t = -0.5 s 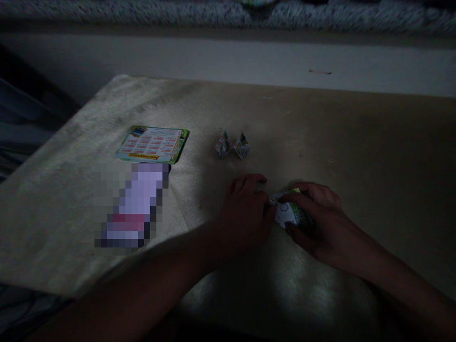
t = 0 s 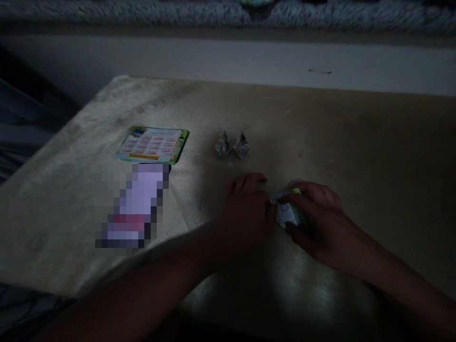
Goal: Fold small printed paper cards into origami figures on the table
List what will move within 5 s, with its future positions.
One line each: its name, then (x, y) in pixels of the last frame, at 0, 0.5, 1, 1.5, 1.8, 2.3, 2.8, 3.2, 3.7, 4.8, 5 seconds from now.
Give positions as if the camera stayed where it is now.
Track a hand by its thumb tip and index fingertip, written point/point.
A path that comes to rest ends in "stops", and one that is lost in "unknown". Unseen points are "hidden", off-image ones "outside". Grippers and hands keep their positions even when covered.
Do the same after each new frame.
left hand: (275, 207)/(268, 211) (275, 207)/(269, 210) (274, 207)/(268, 211) (275, 207)/(269, 210) (275, 206)/(269, 210) (274, 206)/(269, 211) (274, 206)/(270, 211) (275, 206)/(269, 211) (278, 212)/(278, 211) (286, 227)/(276, 213) (297, 239)/(277, 212)

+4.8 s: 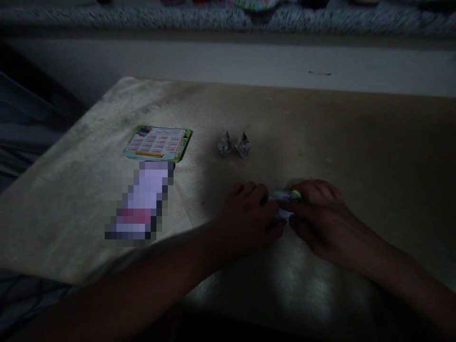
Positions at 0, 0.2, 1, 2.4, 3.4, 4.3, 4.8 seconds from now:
green and white printed paper card: (284, 206) (284, 207) (285, 203) (282, 200) (279, 189) (305, 176) (295, 181)
left hand: (285, 223)/(276, 209) (296, 234)/(277, 209) (276, 215)/(274, 211) (272, 212)/(270, 187) (288, 211)/(279, 189) (284, 205)/(271, 176) (285, 203)/(277, 188)
right hand: (296, 220)/(275, 203) (296, 220)/(277, 206) (287, 221)/(276, 204) (288, 214)/(279, 199) (291, 212)/(291, 200) (309, 199)/(334, 194) (297, 201)/(305, 205)

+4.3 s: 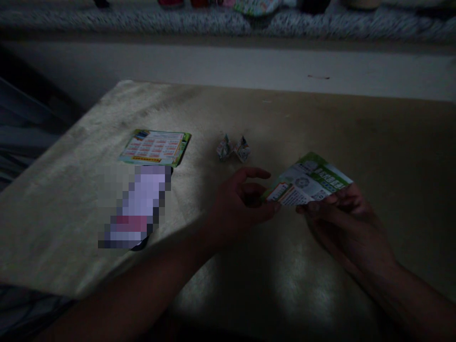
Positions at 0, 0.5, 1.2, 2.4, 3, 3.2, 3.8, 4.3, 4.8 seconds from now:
green and white printed paper card: (306, 182) (295, 187) (299, 214) (291, 191) stops
left hand: (284, 212)/(271, 181) (285, 210)/(278, 194) (268, 208)/(274, 187) (285, 200)/(268, 212) (284, 197)/(264, 207) (283, 196)/(264, 206) (282, 197)/(264, 205) (283, 199)/(260, 203) (283, 202)/(249, 208)
right hand: (310, 206)/(336, 201) (297, 208)/(306, 211) (310, 216)/(311, 210) (306, 205)/(307, 212) (306, 203)/(306, 212) (305, 203)/(306, 211) stops

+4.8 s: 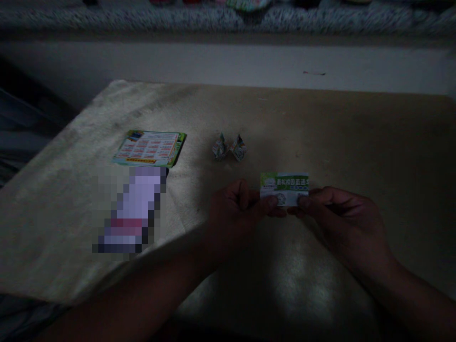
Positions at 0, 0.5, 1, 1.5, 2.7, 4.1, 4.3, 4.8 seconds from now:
green and white printed paper card: (284, 190) (284, 190) (291, 196) (294, 198) (290, 196) (293, 188) (287, 193) (281, 195)
left hand: (280, 201)/(245, 207) (280, 202)/(243, 210) (286, 206)/(251, 217) (286, 208)/(250, 217) (283, 207)/(246, 210) (277, 204)/(254, 181) (286, 215)/(271, 186) (284, 213)/(259, 182)
right hand: (300, 199)/(302, 208) (300, 200)/(304, 209) (281, 218)/(302, 189) (285, 218)/(309, 192) (297, 211)/(326, 206) (305, 203)/(347, 207) (300, 207)/(342, 211) (295, 210)/(333, 212)

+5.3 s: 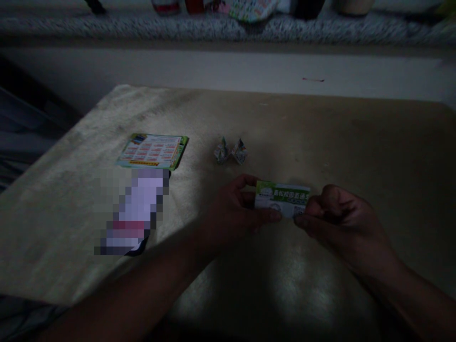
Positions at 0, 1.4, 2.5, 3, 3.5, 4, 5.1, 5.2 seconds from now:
green and white printed paper card: (282, 199) (280, 210) (272, 213) (271, 216) (272, 215) (275, 211) stops
left hand: (286, 218)/(263, 190) (277, 222)/(280, 200) (262, 228)/(273, 227) (262, 235)/(272, 230) (261, 233)/(272, 231) (268, 230)/(274, 227) (265, 213)/(261, 217) (266, 214)/(261, 217)
right hand: (298, 217)/(338, 219) (285, 224)/(299, 222) (285, 217)/(283, 218) (285, 227)/(282, 226) stops

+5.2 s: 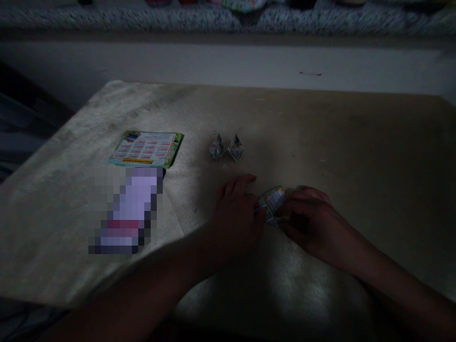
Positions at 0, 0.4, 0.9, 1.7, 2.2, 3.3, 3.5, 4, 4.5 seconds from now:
left hand: (262, 211)/(258, 215) (263, 212)/(258, 214) (263, 211)/(258, 213) (263, 209)/(258, 211) (262, 218)/(268, 209) (272, 222)/(264, 211) (265, 219)/(261, 211) (244, 214)/(250, 207) (269, 225)/(274, 209)
right hand: (284, 223)/(278, 222) (284, 222)/(276, 217) (284, 222)/(268, 206) (284, 224)/(264, 208) (283, 224)/(263, 209) (281, 222)/(262, 208) (280, 221)/(263, 208) (280, 223)/(266, 208) (289, 223)/(270, 208)

